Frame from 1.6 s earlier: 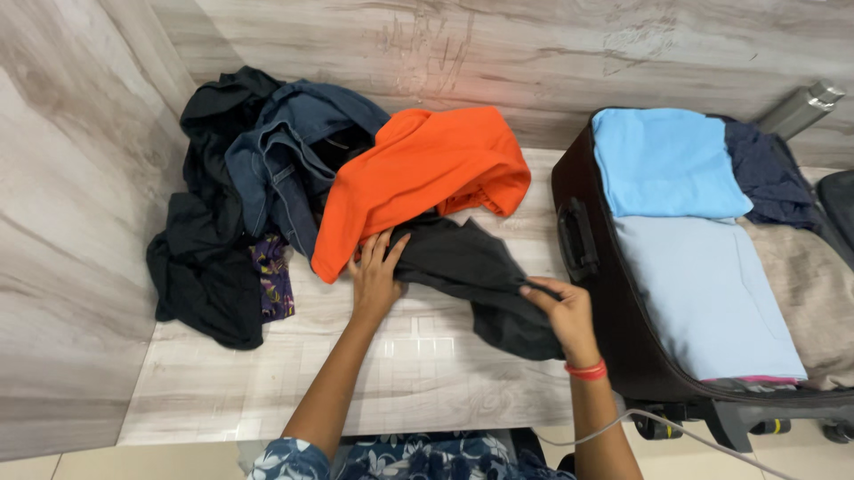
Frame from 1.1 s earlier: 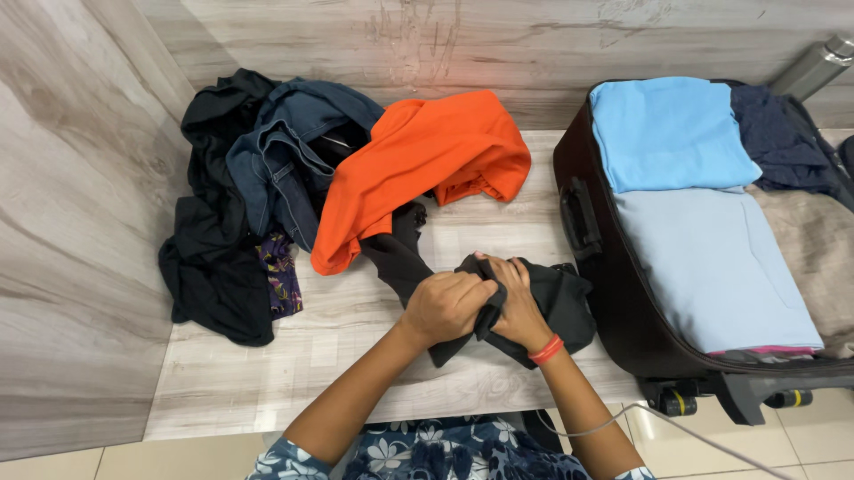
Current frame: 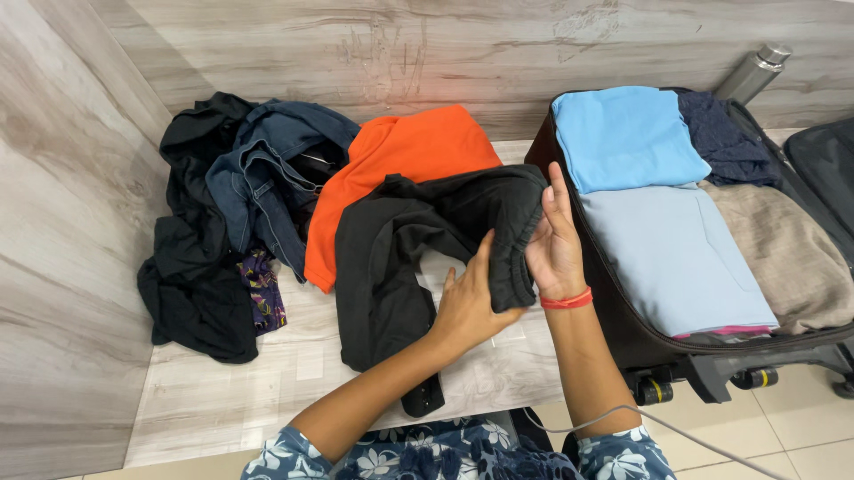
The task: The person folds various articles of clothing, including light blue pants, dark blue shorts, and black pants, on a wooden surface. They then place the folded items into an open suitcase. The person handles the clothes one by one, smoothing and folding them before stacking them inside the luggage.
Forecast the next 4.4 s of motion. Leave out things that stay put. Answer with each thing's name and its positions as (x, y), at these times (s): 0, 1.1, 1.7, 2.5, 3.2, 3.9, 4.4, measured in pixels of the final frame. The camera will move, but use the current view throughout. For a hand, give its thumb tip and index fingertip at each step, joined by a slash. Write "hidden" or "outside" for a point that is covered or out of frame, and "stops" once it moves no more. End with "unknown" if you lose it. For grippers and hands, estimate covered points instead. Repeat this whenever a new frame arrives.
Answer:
black pants: (407, 233) (415, 277) (419, 275) (406, 231) (341, 284) (338, 287) (330, 298)
left hand: (524, 311)/(489, 233) (409, 257)/(420, 224) (456, 188)/(432, 217) (303, 123)/(315, 102) (146, 332)/(156, 327) (244, 343)/(225, 295) (210, 376)/(208, 338)
right hand: (551, 193)/(547, 170) (467, 236)/(483, 198) (448, 252)/(462, 227) (392, 285)/(398, 255) (517, 306)/(494, 285) (497, 311)/(486, 298) (492, 329)/(498, 323)

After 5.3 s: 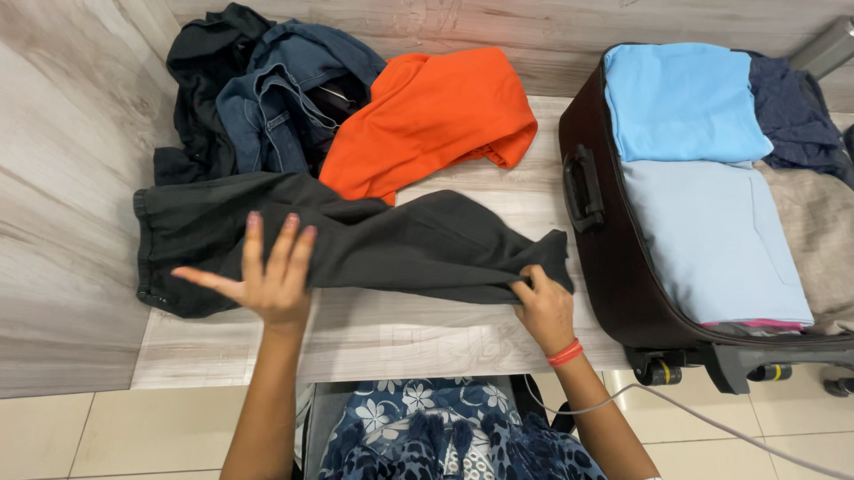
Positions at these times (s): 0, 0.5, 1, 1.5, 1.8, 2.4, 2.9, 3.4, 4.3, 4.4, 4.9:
black pants: (354, 247) (355, 264) (363, 200) (376, 269) (378, 268) (379, 268) (376, 271) (367, 264) (342, 275) (324, 273) (423, 275)
left hand: (309, 239)/(311, 228) (220, 195)/(233, 184) (219, 188)/(201, 186) (306, 316)/(302, 285) (373, 257)/(364, 224) (361, 281)/(357, 252) (224, 332)/(208, 330) (170, 290)/(211, 270) (163, 290)/(174, 267) (145, 284)/(149, 262) (380, 304)/(386, 273)
right hand: (521, 294)/(515, 286) (527, 294)/(510, 263) (587, 264)/(590, 281) (550, 334)/(552, 318) (547, 310)/(537, 303) (466, 271)/(482, 236) (480, 264)/(495, 231) (489, 273)/(502, 240) stops

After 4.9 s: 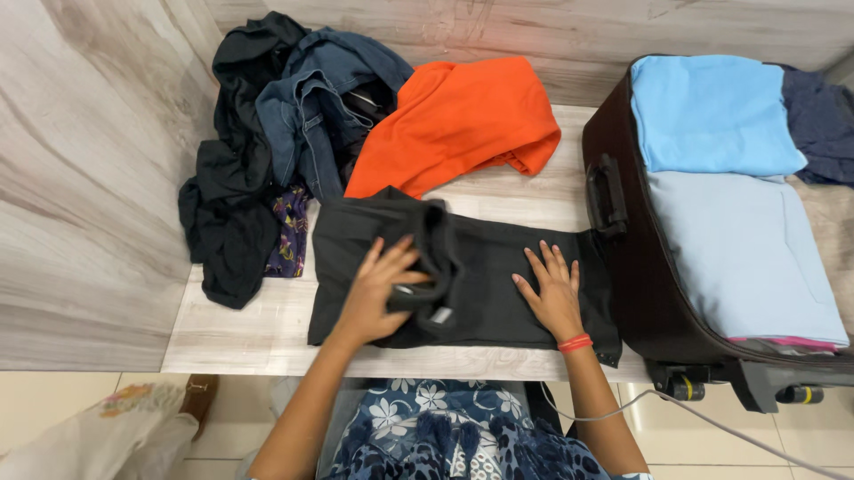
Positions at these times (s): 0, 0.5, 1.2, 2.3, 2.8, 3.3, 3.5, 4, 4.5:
black pants: (447, 277) (449, 285) (447, 278) (444, 279) (428, 284) (415, 286) stops
left hand: (404, 304)/(412, 274) (412, 276)/(416, 263) (360, 212)/(338, 195) (376, 272)/(372, 252) (318, 281)/(311, 265) (312, 288)/(304, 273) (325, 301)/(316, 286) (310, 301)/(298, 288) (311, 328)/(303, 313)
right hand: (514, 278)/(526, 252) (465, 305)/(492, 250) (441, 349)/(447, 290) (427, 293)/(429, 225) (425, 290)/(431, 242) (395, 286)/(398, 255) (396, 282)/(397, 253) (383, 299)/(390, 255) (380, 301)/(391, 251)

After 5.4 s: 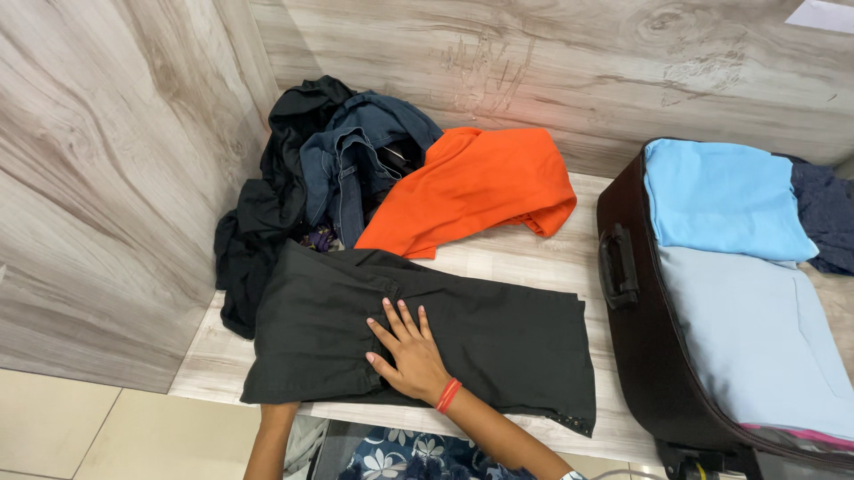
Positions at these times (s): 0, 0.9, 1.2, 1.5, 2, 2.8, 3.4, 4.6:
black pants: (414, 333) (410, 333) (410, 340) (414, 342) (404, 341) (373, 335) (420, 336) (368, 336)
left hand: (318, 348)/(314, 338) (355, 321)/(326, 280) (351, 319)/(316, 282) (405, 338)/(384, 294) (446, 360)/(437, 313) (421, 341)/(420, 314) (445, 355)/(441, 300) (330, 321)/(322, 309)
right hand: (368, 360)/(370, 320) (367, 360)/(374, 317) (458, 336)/(489, 307) (536, 349)/(584, 342) (537, 349)/(550, 305) (478, 336)/(501, 312) (516, 351)/(515, 314) (383, 351)/(381, 320)

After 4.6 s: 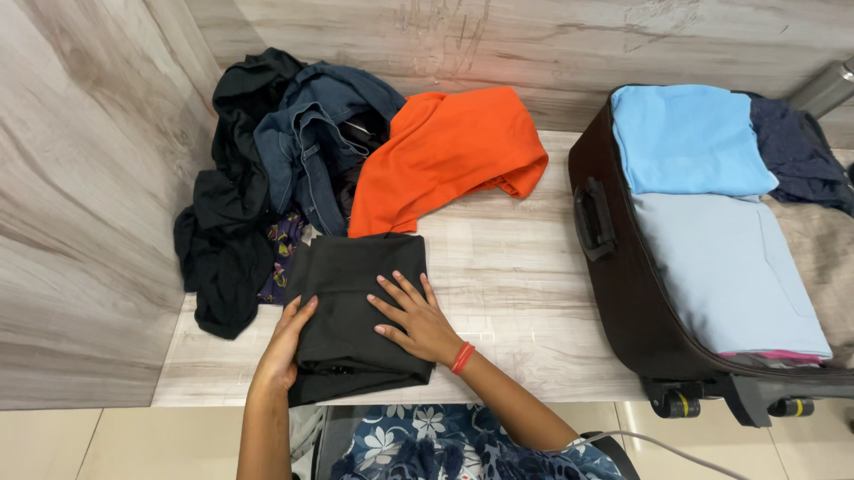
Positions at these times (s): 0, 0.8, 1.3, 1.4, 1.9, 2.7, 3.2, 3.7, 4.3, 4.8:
black pants: (358, 317) (351, 332) (445, 276) (493, 250) outside (840, 249) (815, 260) (806, 268) (805, 274) (789, 259)
left hand: (317, 307)/(307, 296) (316, 373)/(274, 383) (374, 291)/(379, 241) (408, 255)/(446, 196) (830, 134)/(843, 139) (771, 273)/(790, 245) (810, 241)/(809, 206) (806, 249)/(807, 208) (792, 244)/(779, 194) (521, 240)/(526, 190)
right hand: (375, 331)/(369, 300) (363, 292)/(378, 246) (500, 296)/(493, 272) (558, 302)/(549, 265) outside (765, 288)/(825, 237) (776, 295)/(834, 255) (793, 250)/(847, 226) (781, 219)/(810, 193) (534, 237)/(546, 197)

